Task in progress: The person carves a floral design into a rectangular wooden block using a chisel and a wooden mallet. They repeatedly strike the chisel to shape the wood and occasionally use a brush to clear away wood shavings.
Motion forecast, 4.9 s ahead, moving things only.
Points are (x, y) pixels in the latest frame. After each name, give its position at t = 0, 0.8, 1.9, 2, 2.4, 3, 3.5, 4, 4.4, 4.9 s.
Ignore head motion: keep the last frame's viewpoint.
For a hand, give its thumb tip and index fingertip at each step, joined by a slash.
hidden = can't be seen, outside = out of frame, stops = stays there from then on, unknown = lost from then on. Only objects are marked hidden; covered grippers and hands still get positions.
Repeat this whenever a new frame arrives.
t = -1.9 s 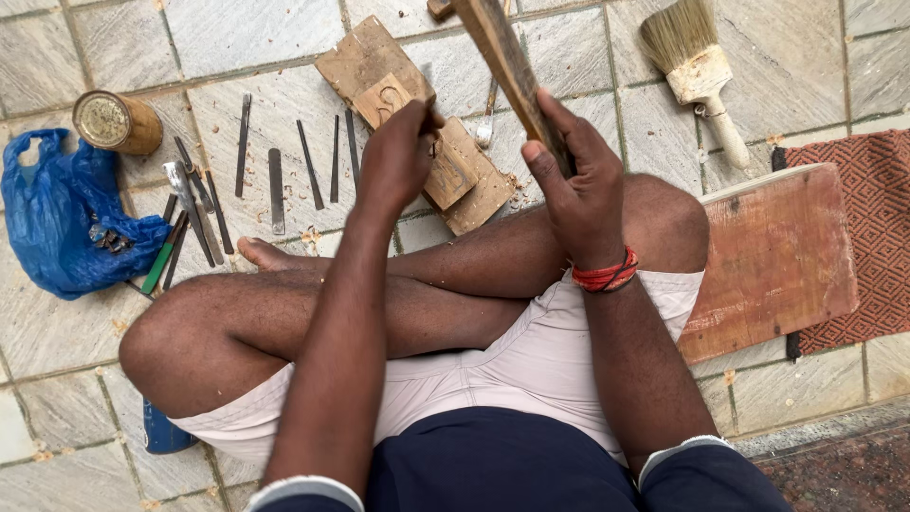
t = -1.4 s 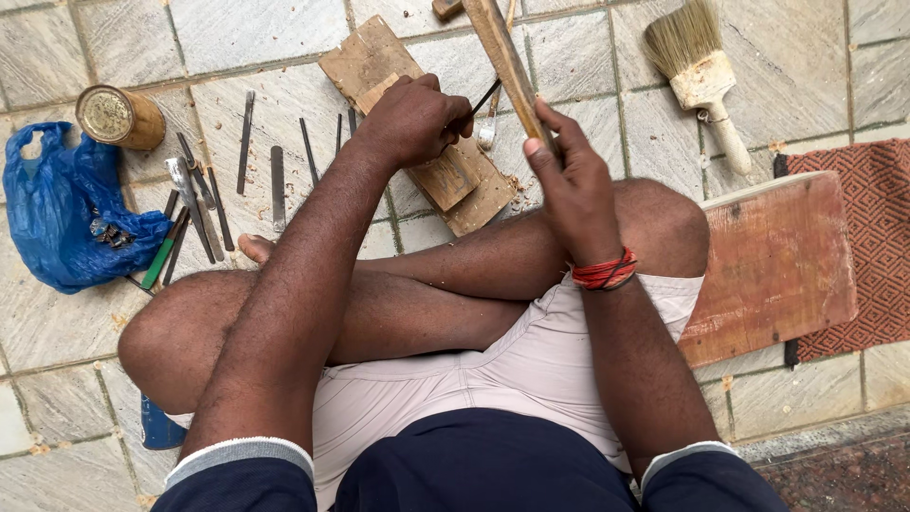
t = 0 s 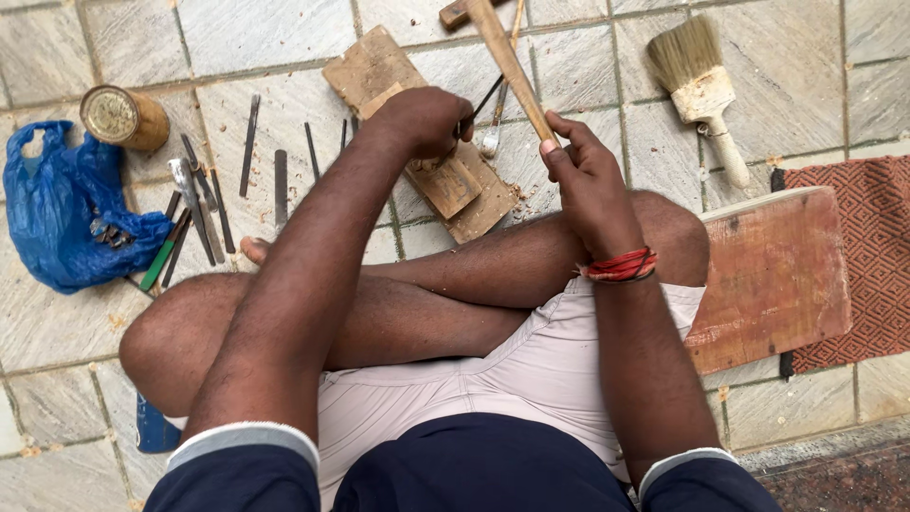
flat wooden mallet stick: (508, 64) (599, 52) (510, 66) (514, 62) (510, 60) (523, 61) (518, 67) (488, 75) (414, 84) (455, 78)
thin dark metal chisel: (479, 107) (491, 125) (478, 103) (450, 94) (403, 102) (376, 141) (393, 126) (397, 125) (410, 126) (377, 134)
left hand: (444, 144)/(461, 139) (457, 140)/(469, 141) (444, 142)/(456, 139) (438, 138)/(445, 133) (425, 138)/(424, 139) (409, 156)/(403, 147) (418, 154)/(414, 143) (419, 154)/(417, 146) (422, 156)/(420, 144) (406, 151)/(404, 140)
right hand: (540, 140)/(545, 112) (595, 118)/(611, 80) (539, 161)/(543, 125) (546, 150)/(548, 111) (538, 158)/(546, 115) (542, 145)/(551, 108) (539, 146)/(547, 111) (517, 160)/(520, 115) (470, 178)/(481, 123) (494, 172)/(509, 119)

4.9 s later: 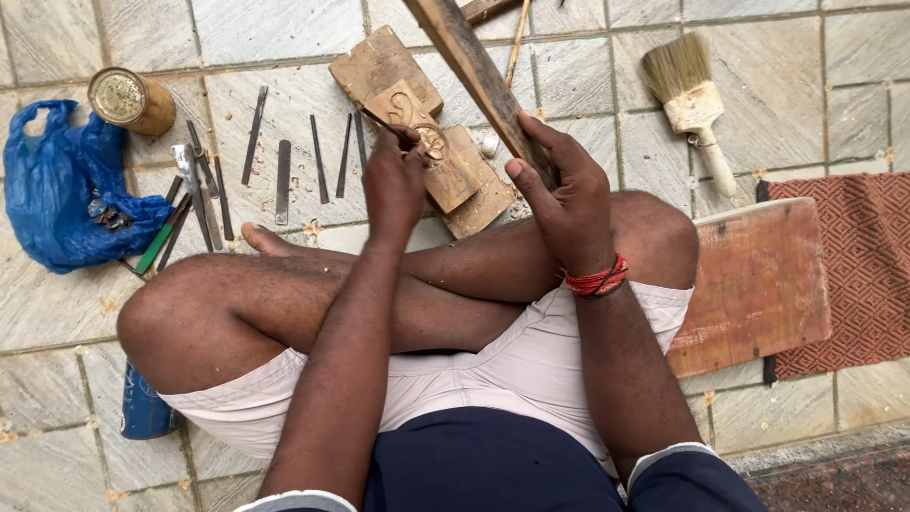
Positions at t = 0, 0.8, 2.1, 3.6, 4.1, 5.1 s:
flat wooden mallet stick: (476, 71) (417, 83) (420, 86) (461, 80) (460, 78) (455, 75)
thin dark metal chisel: (390, 128) (419, 130) (394, 136) (412, 131) (393, 137) (416, 132)
left hand: (416, 146)/(415, 135) (436, 153)/(432, 142) (421, 146)/(416, 139) (432, 151)/(429, 139) (419, 149)/(415, 143) (431, 152)/(431, 141)
right hand: (508, 163)/(526, 113) (494, 174)/(497, 133) (491, 171)/(503, 131) (513, 180)/(536, 134) (512, 163)/(521, 126) (522, 167)/(527, 131)

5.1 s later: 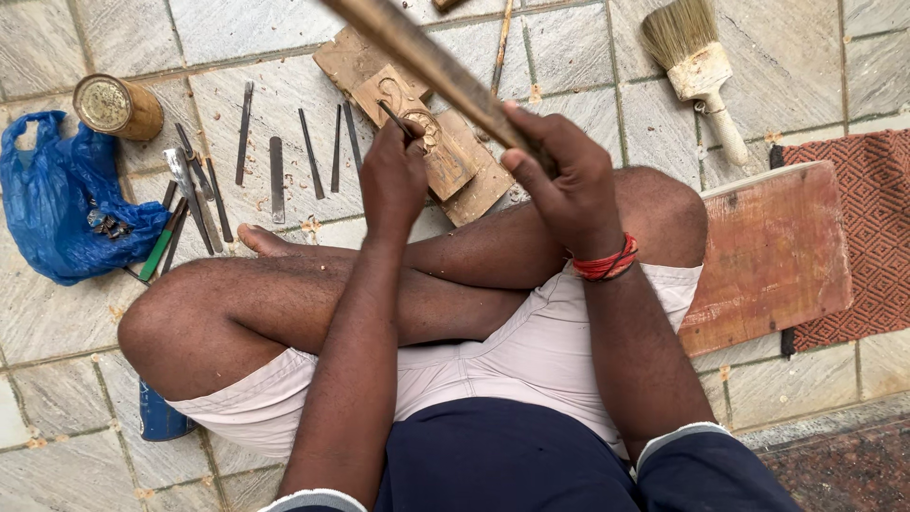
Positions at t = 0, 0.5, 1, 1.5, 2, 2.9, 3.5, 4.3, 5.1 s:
flat wooden mallet stick: (427, 60) (490, 62) (484, 61) (489, 61) (463, 60) (404, 92) (478, 58) (352, 175) (358, 168)
thin dark metal chisel: (398, 121) (382, 120) (393, 123) (399, 113) (398, 109) (385, 135) (377, 152) hidden hidden
left hand: (416, 141)/(414, 129) (410, 136)/(398, 127) (413, 138)/(405, 129) (415, 132)/(414, 126) (420, 134)/(417, 126) (426, 134)/(411, 121) (387, 146)/(385, 137) (403, 157)/(396, 151) (405, 152)/(401, 148)
right hand: (503, 153)/(507, 114) (520, 140)/(534, 92) (516, 139)/(532, 91) (520, 144)/(538, 94) (511, 146)/(518, 101) (489, 171)/(493, 128) (510, 138)/(529, 87) (416, 189)/(390, 139) (424, 169)/(394, 121)

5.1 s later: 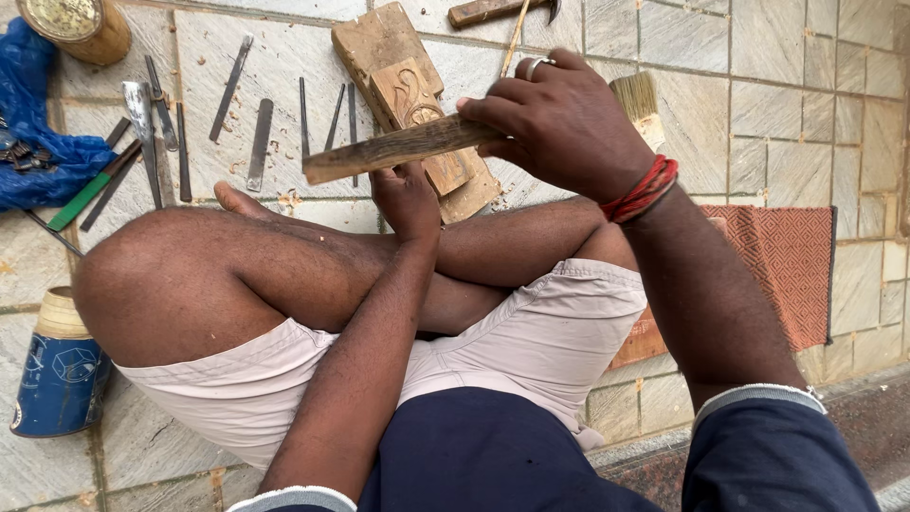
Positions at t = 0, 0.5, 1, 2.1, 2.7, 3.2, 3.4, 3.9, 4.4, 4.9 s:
flat wooden mallet stick: (412, 144) (394, 128) (417, 153) (372, 135) (360, 100) (357, 101) (372, 67) (394, 79) (571, 58) (591, 69)
thin dark metal chisel: hidden (410, 155) hidden (414, 150) (392, 144) (391, 129) (385, 124) (390, 144) (384, 123) (310, 78)
left hand: (406, 151)/(399, 148) (417, 155)/(419, 155) (414, 159)/(418, 161) (406, 148)/(392, 139) (400, 141)/(399, 135) (418, 133)/(417, 127) (407, 124)/(407, 115) (401, 138)/(398, 131) (407, 128)/(402, 123) (301, 89)/(316, 93)
right hand: (480, 156)/(466, 105) (491, 151)/(485, 94) (493, 157)/(475, 109) (458, 142)/(446, 96) (437, 117)/(432, 71) (447, 119)/(441, 68) (479, 115)/(481, 58) (498, 127)/(500, 71) (581, 103)/(586, 78) (602, 94)/(587, 91)

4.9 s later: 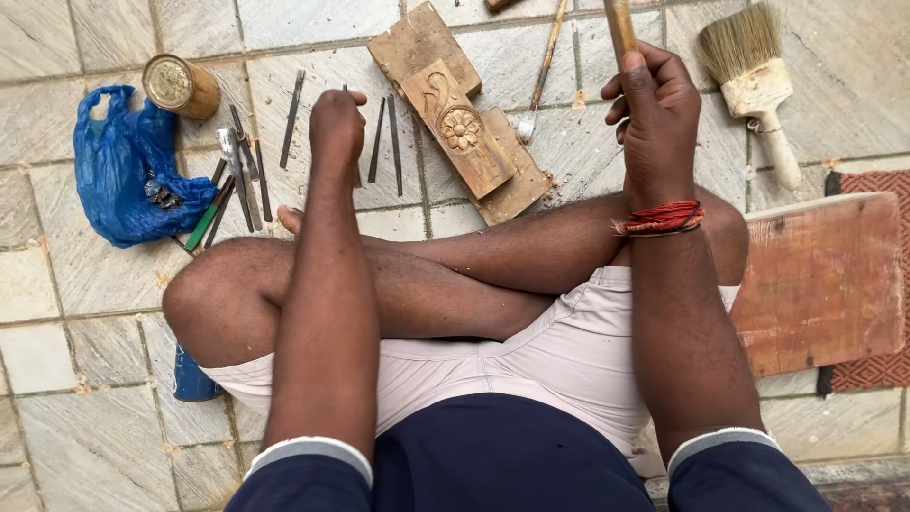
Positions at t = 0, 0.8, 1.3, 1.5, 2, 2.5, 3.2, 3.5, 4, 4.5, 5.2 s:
flat wooden mallet stick: (620, 26) (603, 24) (598, 28) (599, 30) (587, 46) (570, 49) (541, 54) (466, 51) (522, 46) (621, 43) (574, 38)
thin dark metal chisel: (346, 91) (407, 173) stops
thin dark metal chisel: (338, 143) (344, 136) (348, 123) (337, 91) (459, 85) (459, 88) (455, 101) (449, 98) (471, 95) (481, 92) (439, 104)
left hand: (344, 101)/(361, 100) (351, 143)/(333, 148) (358, 139)/(351, 150) (356, 107)/(354, 115) (467, 109)/(465, 97) (465, 112)/(466, 101) (464, 117)/(460, 109) (458, 113)/(458, 104) (465, 116)/(467, 102) (473, 114)/(473, 104) (449, 121)/(439, 111)
right hand: (631, 56)/(622, 52) (620, 69)/(612, 67) (613, 71)/(605, 66) (613, 67)/(603, 65) (600, 73)/(592, 65) (573, 87)/(584, 49) (547, 120)/(580, 51) (504, 130)/(522, 58) (539, 116)/(559, 56) (604, 81)/(645, 30) (571, 85)/(596, 38)

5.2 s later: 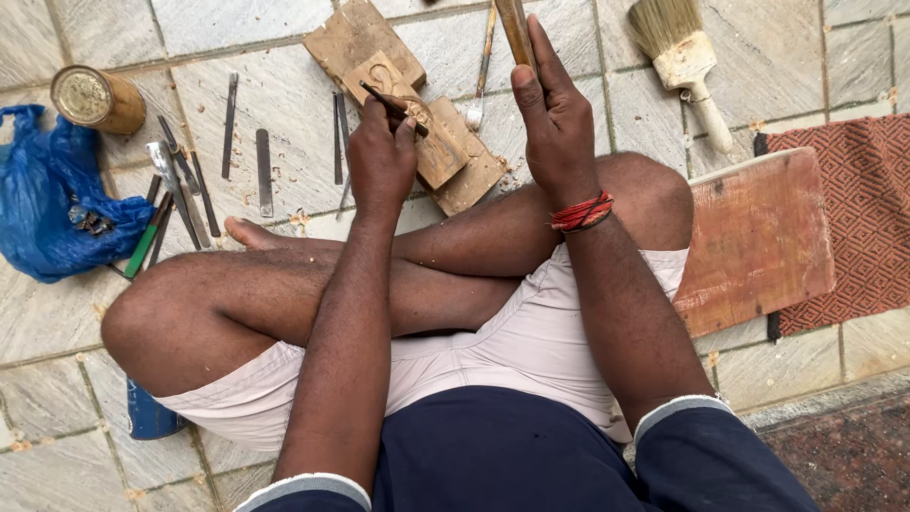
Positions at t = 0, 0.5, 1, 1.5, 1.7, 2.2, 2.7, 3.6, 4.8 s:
flat wooden mallet stick: (515, 31) (337, 71) (364, 77) (477, 44) (461, 41) (448, 46) (366, 64) (555, 26) (568, 10)
thin dark metal chisel: (392, 108) (385, 113) (377, 118) (369, 123) (383, 121) (384, 116) (399, 112) (327, 93) (340, 114)
left hand: (406, 124)/(395, 114) (420, 134)/(403, 116) (434, 151)/(431, 136) (391, 118)/(378, 113) (408, 122)/(395, 118) (406, 118)/(398, 116) (415, 122)/(403, 107) (365, 106)/(349, 94) (356, 121)/(336, 120)
right hand: (516, 78)/(537, 30) (445, 155)/(439, 94) (445, 155)/(438, 98) (490, 106)/(508, 47) (480, 105)/(493, 45) (473, 111)/(482, 54) (452, 141)/(446, 80) (557, 42)/(556, 16) (481, 91)/(507, 67)

